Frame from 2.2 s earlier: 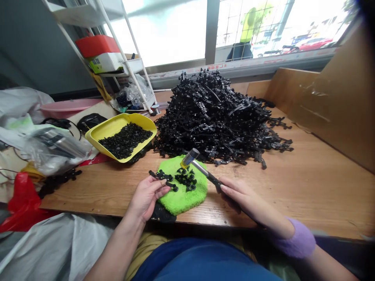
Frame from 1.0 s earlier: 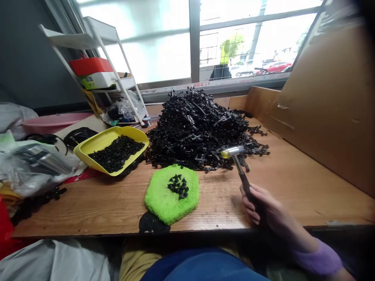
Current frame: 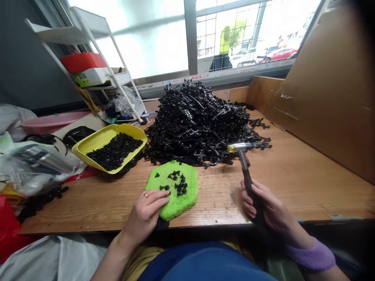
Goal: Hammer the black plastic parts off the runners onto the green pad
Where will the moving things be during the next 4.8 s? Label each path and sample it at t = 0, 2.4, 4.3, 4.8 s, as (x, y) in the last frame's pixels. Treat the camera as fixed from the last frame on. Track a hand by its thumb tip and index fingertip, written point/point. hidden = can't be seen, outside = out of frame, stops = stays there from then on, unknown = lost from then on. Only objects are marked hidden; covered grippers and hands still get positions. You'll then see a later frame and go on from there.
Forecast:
small hammer with black handle and yellow tip: (248, 181) (270, 178) hidden hidden
left hand: (161, 204)/(172, 200) (167, 146)/(165, 146) (163, 135)/(161, 138) (142, 143)/(144, 141)
right hand: (250, 185)/(247, 188) (269, 184)/(263, 186) unknown

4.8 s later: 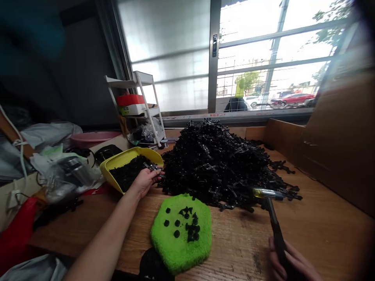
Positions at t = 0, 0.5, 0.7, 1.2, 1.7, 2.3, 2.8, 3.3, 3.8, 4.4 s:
small hammer with black handle and yellow tip: hidden (277, 238) (275, 237) (271, 239) (260, 238) (207, 224) (197, 219) (198, 219) (202, 220) (199, 222)
black plastic runner: (155, 168) (145, 212) (147, 216) (153, 221) (159, 217) stops
left hand: (161, 170)/(163, 168) (150, 207)/(151, 202) (151, 214)/(153, 209) (156, 218)/(156, 216) (162, 211)/(163, 210) stops

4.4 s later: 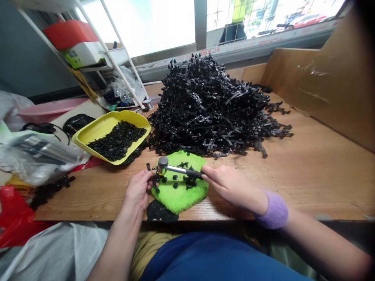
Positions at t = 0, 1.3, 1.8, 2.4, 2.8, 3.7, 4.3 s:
small hammer with black handle and yellow tip: (195, 174) (190, 175) (205, 166) (212, 175) (205, 184) (216, 170) (216, 171)
black plastic runner: (155, 178) (155, 180) (164, 179) (162, 180) (157, 179) (163, 185) (168, 182)
left hand: (158, 171)/(155, 173) (160, 178)/(156, 176) (164, 178)/(163, 174) (168, 178)/(163, 176) (169, 178)/(162, 176) (169, 182)/(169, 175) (172, 182)/(172, 182)
right hand: (204, 176)/(211, 183) (199, 176)/(204, 180) (214, 169)/(219, 176) (222, 178)/(226, 184) (218, 184)/(225, 191) (225, 171)/(220, 177) (226, 172)/(220, 178)

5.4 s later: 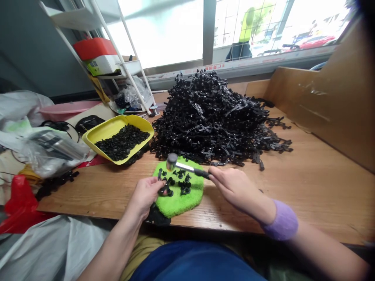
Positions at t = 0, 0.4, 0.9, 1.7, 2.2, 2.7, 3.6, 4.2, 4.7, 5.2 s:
small hammer with black handle and yellow tip: (201, 173) (198, 178) (205, 167) (191, 160) (189, 161) (184, 170) (265, 163) (272, 185) (270, 187) (271, 190)
black plastic runner: (165, 186) (164, 186) (163, 187) (158, 185) (156, 186) (156, 189) (4, 268) hidden hidden hidden
right hand: (209, 178)/(214, 184) (207, 178)/(214, 186) (211, 170)/(214, 181) (198, 166)/(205, 174) (194, 166)/(200, 174) (192, 169)/(198, 177) (266, 168)/(261, 178) (275, 192)/(269, 199) (273, 195)/(269, 197) (274, 196)/(271, 197)

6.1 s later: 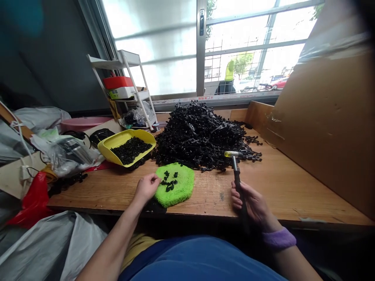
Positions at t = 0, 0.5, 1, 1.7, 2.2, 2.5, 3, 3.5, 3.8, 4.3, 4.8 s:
left hand: (161, 178)/(160, 182) (161, 185)/(164, 185) (167, 176)/(166, 176) (172, 172)/(173, 172) (168, 172)/(168, 172) (167, 169)/(168, 170) (165, 177)/(164, 181) (160, 171)/(157, 175) (161, 172)/(159, 175) (163, 171)/(160, 174) (197, 138)/(196, 141)

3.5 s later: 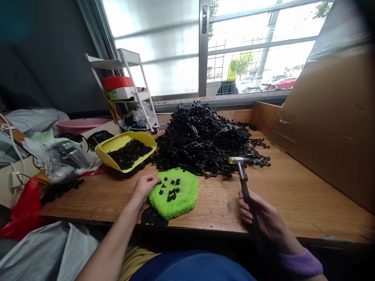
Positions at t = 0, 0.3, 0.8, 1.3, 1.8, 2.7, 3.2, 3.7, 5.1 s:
black plastic runner: hidden hidden hidden hidden hidden hidden hidden (188, 143) (134, 190)
left hand: (160, 178)/(157, 182) (161, 179)/(159, 182) (163, 178)/(161, 181) (200, 142)/(200, 145) (199, 141)/(199, 143) (194, 141)/(196, 139) (189, 144)/(190, 146) (187, 142)/(190, 139) (129, 186)/(133, 176)

